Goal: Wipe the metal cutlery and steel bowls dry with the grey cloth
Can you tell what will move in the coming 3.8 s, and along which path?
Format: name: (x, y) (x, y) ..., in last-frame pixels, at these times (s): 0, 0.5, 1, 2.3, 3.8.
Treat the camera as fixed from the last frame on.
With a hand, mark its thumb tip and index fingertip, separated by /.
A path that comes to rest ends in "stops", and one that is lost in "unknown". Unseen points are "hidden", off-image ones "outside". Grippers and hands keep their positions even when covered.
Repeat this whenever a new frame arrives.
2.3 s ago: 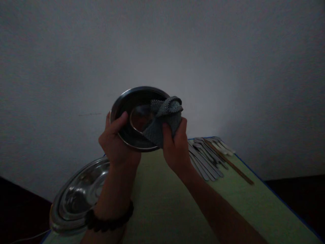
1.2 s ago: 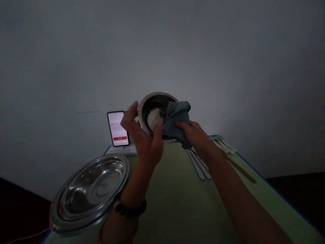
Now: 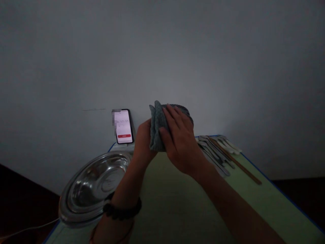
small steel bowl: (172, 126) (166, 128) (173, 129) (171, 135) (165, 144)
grey cloth: (161, 125) (187, 118) (167, 126) (181, 116) (214, 106)
left hand: (173, 123)/(167, 135) (140, 108)/(150, 122) (156, 112)/(167, 116) (158, 121)/(165, 119) (164, 122)/(165, 138)
right hand: (162, 130)/(161, 110) (189, 117)/(177, 107) (168, 136)/(167, 113) (187, 114)/(177, 118) (230, 97)/(217, 97)

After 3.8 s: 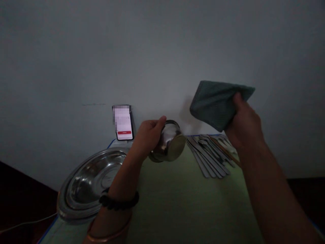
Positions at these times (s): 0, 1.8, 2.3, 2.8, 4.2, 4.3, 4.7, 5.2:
small steel bowl: (167, 141) (157, 120) (154, 121) (152, 122) (169, 126) (170, 126) (170, 140) (159, 121)
grey cloth: (218, 103) (166, 114) (180, 114) (164, 122) (214, 101) (219, 99) (183, 128) (179, 122)
left hand: (167, 118)/(167, 134) (133, 106)/(150, 109) unknown
right hand: (237, 93)/(222, 93) (166, 147)/(164, 106) (187, 113)/(176, 102) (167, 127)/(164, 105) unknown

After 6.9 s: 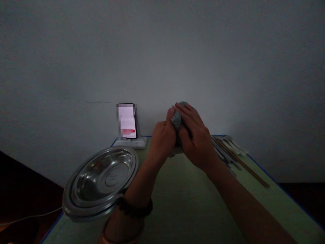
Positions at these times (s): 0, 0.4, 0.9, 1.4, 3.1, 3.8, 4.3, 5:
small steel bowl: (177, 139) (181, 142) (178, 127) (165, 118) (182, 138) (187, 141) (170, 122) (177, 121)
grey cloth: (179, 117) (217, 104) (203, 115) (189, 119) (189, 122) (210, 121) (191, 146) (191, 146)
left hand: (176, 112)/(181, 124) (186, 117)/(179, 142) (157, 98)/(162, 116) (141, 113)/(151, 102) (171, 119)/(176, 123) (185, 114)/(177, 138) (145, 99)/(148, 109) (150, 107)/(158, 112)
right hand: (180, 127)/(172, 109) (229, 97)/(219, 83) (200, 106)/(189, 105) (189, 122)/(194, 100) (179, 127)/(170, 111) (210, 102)/(198, 102) (198, 112)/(180, 111) (197, 117)/(180, 113)

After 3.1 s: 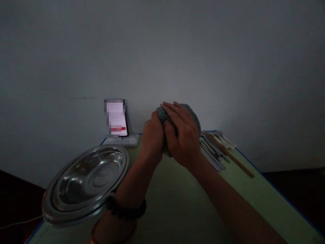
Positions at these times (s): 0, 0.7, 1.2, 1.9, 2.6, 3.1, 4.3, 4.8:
small steel bowl: (173, 134) (177, 138) (159, 118) (166, 117) (159, 118) (177, 133) (256, 190) (256, 190)
grey cloth: (179, 118) (199, 117) (181, 143) (182, 142) (180, 141) (174, 158) (174, 158) (171, 156)
small steel bowl: (89, 180) (89, 180) (89, 180) (89, 180) (89, 180) (89, 180) (89, 180) (80, 185)
left hand: (162, 115)/(167, 120) (174, 109)/(166, 135) (131, 93)/(135, 104) (138, 102)/(147, 108) (140, 97)/(140, 107) (188, 145)/(177, 146) (139, 156)/(131, 155) (114, 185)/(111, 179)
right hand: (169, 123)/(159, 107) (199, 97)/(188, 97) (188, 107)/(171, 107) (188, 113)/(171, 109) (187, 111)/(170, 112) (195, 109)/(174, 127) (204, 167)/(200, 159) (165, 172)/(164, 159)

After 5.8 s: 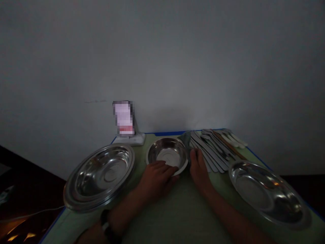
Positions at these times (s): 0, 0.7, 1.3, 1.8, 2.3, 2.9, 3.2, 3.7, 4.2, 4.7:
grey cloth: (186, 142) (184, 143) (186, 156) (185, 161) (189, 155) (191, 160) (199, 150) (189, 161) (194, 151) (195, 154)
small steel bowl: (167, 157) (169, 156) (174, 162) (171, 162) (173, 164) (173, 164) (178, 155) (172, 155) (177, 156) (179, 153)
left hand: (176, 178)/(177, 170) (161, 161)/(163, 154) (165, 167)/(166, 152) (159, 164)/(161, 154) (161, 172)/(164, 157) (165, 163)/(163, 150) (165, 160)/(161, 145) (163, 156)/(163, 150) (165, 159)/(168, 154) (169, 162)/(168, 156)
right hand: (190, 151)/(189, 153) (190, 161)/(187, 158) (186, 159)/(186, 141) (186, 169)/(193, 141) (187, 160)/(195, 139) (187, 153)/(186, 150) (196, 152)/(193, 143) (187, 155)/(185, 149) (195, 154)/(203, 140) (194, 156)/(200, 142)

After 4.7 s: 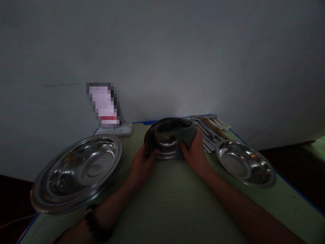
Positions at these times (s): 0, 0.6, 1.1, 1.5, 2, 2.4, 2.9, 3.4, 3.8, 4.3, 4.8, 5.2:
grey cloth: (185, 138) (180, 143) (186, 141) (188, 137) (192, 133) (195, 132) (190, 139) (191, 138) (187, 135) (187, 139) stops
small steel bowl: (170, 138) (168, 140) (174, 139) (172, 140) (171, 146) (173, 146) (175, 146) (173, 148) (169, 147) (168, 144) (169, 142) (173, 139)
left hand: (159, 149)/(158, 143) (156, 151)/(153, 138) (165, 158)/(155, 135) (165, 155)/(155, 136) (162, 160)/(157, 140) (161, 161)/(164, 152) (162, 162)/(172, 148) (158, 157)/(163, 143) (157, 149)/(156, 138) (161, 157)/(155, 137) (154, 151)/(158, 137) (156, 153)/(163, 142)
right hand: (183, 141)/(189, 127) (178, 143)/(183, 131) (185, 136)/(187, 130) (188, 135)/(186, 132) (189, 138)/(190, 129) (188, 138)/(191, 131) (189, 141)/(187, 132) (191, 139)/(188, 131) (185, 136)/(187, 135) (190, 140)/(185, 129) (189, 137)/(188, 130) (184, 138)/(184, 131)

